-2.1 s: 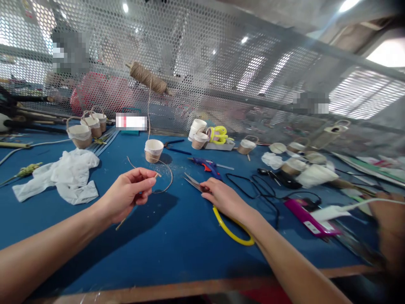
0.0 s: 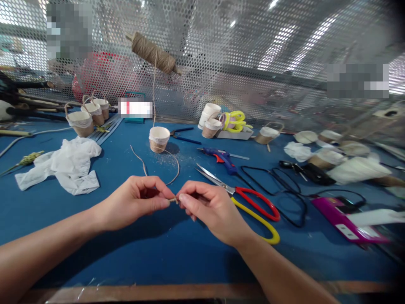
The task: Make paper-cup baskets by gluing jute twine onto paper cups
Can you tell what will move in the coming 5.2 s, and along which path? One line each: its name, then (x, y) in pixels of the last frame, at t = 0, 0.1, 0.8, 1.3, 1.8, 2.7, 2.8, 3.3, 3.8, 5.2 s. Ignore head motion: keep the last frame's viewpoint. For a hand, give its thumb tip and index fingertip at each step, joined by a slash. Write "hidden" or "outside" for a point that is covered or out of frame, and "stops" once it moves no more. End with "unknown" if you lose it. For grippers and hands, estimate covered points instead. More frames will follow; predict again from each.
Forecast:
short piece of jute twine: (166, 201) (166, 201) (163, 196) (165, 198) (165, 199) (154, 197) (153, 197) (145, 188) (134, 171) (130, 173)
left hand: (172, 201)/(172, 202) (171, 201)/(172, 203) (170, 195)/(168, 195) (171, 199)/(170, 199) (171, 199)/(169, 200) (169, 190)/(165, 187) (169, 191)/(165, 188) (162, 180)/(159, 178) (150, 163)/(147, 160) (149, 166)/(146, 162)
right hand: (179, 195)/(179, 204) (179, 196)/(179, 204) (184, 184)/(182, 193) (177, 194)/(177, 200) (177, 195)/(180, 202) (180, 184)/(179, 187) (183, 182)/(178, 187) (176, 187)/(172, 190) (173, 188)/(170, 188) (278, 268)/(279, 253)

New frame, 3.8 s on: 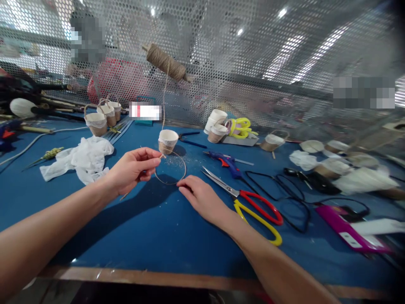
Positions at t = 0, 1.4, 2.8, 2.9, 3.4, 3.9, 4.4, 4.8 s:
short piece of jute twine: (149, 169) (145, 171) (152, 167) (152, 168) (149, 167) (134, 161) (152, 170) (166, 173)
blue hot glue gun: (227, 162) (227, 162) hidden hidden (219, 152) stops
scissors with red and yellow handles: (242, 199) (242, 199) (242, 199) (242, 199) (237, 185) stops
left hand: (163, 162)/(160, 160) (162, 165)/(159, 162) (163, 166)/(160, 164) (163, 167)/(161, 164) (161, 165)/(159, 161) (149, 152)/(147, 147) (166, 169)/(163, 166) (171, 174)/(168, 173)
right hand: (180, 188)/(177, 188) (280, 268)/(282, 256) unknown

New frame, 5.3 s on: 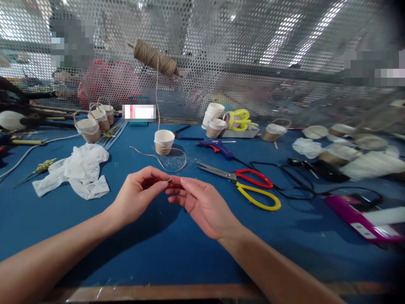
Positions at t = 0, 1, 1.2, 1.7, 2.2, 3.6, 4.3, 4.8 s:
short piece of jute twine: (166, 182) (166, 182) (166, 182) (164, 182) (164, 184) (170, 184) (170, 189) (172, 187)
left hand: (169, 183)/(169, 182) (165, 184)/(167, 184) (166, 183)/(167, 182) (168, 183)/(166, 180) (167, 184)/(165, 182) (173, 182)/(168, 191) (175, 186)/(173, 198) (173, 187)/(170, 198)

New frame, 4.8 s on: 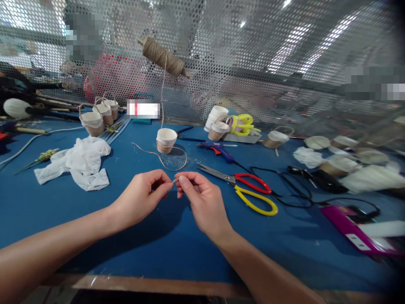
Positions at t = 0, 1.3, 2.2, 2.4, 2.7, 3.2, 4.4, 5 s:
short piece of jute twine: (172, 183) (178, 176) (178, 177) (177, 177) (177, 177) (176, 176) (166, 193) (168, 194)
left hand: (173, 183)/(170, 193) (181, 175)/(173, 184) (181, 177)/(172, 186) (180, 177)/(171, 185) (178, 177)/(172, 183) (179, 176)/(172, 183) (179, 182)/(176, 188) (183, 181)/(172, 190)
right hand: (180, 177)/(176, 178) (184, 173)/(180, 170) (183, 174)/(177, 169) (183, 174)/(178, 168) (182, 176)/(181, 171) (187, 170)/(188, 174) (185, 175)/(182, 173) (188, 170)/(181, 177)

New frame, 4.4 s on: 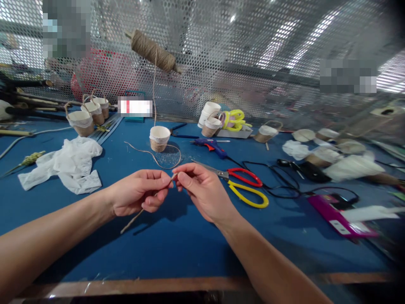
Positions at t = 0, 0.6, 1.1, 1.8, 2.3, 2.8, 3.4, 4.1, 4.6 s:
short piece of jute twine: (159, 193) (161, 193) (170, 182) (170, 183) (170, 184) (167, 184) (164, 179) (164, 179) (162, 186)
right hand: (178, 173)/(175, 171) (180, 168)/(174, 175) (184, 164)/(178, 183) (180, 166)/(176, 187) (177, 169)/(177, 190) (170, 179)/(175, 192) (187, 166)/(191, 170) (184, 168)/(191, 176) unknown

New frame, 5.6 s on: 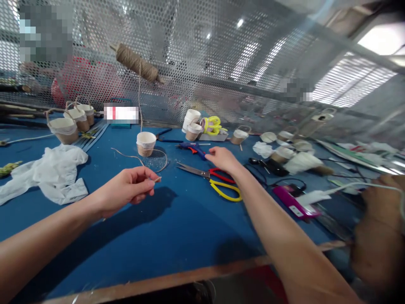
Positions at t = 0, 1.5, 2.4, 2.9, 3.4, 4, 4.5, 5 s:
short piece of jute twine: (149, 183) (139, 178) (139, 177) (142, 173) (140, 178) stops
blue hot glue gun: (196, 149) (198, 174) (197, 175) (196, 176) (200, 176) (198, 176) (199, 175) (203, 175)
left hand: (158, 180)/(157, 182) (152, 167)/(150, 168) (153, 167)/(149, 168) (152, 168)/(148, 167) (152, 166)/(150, 168) stops
right hand: (206, 153)/(207, 152) (184, 182)/(193, 194) (185, 182)/(185, 181) (184, 180)/(184, 179) (185, 182)/(187, 181) (185, 178)/(183, 185) (185, 179)/(185, 184) (187, 184)/(189, 190)

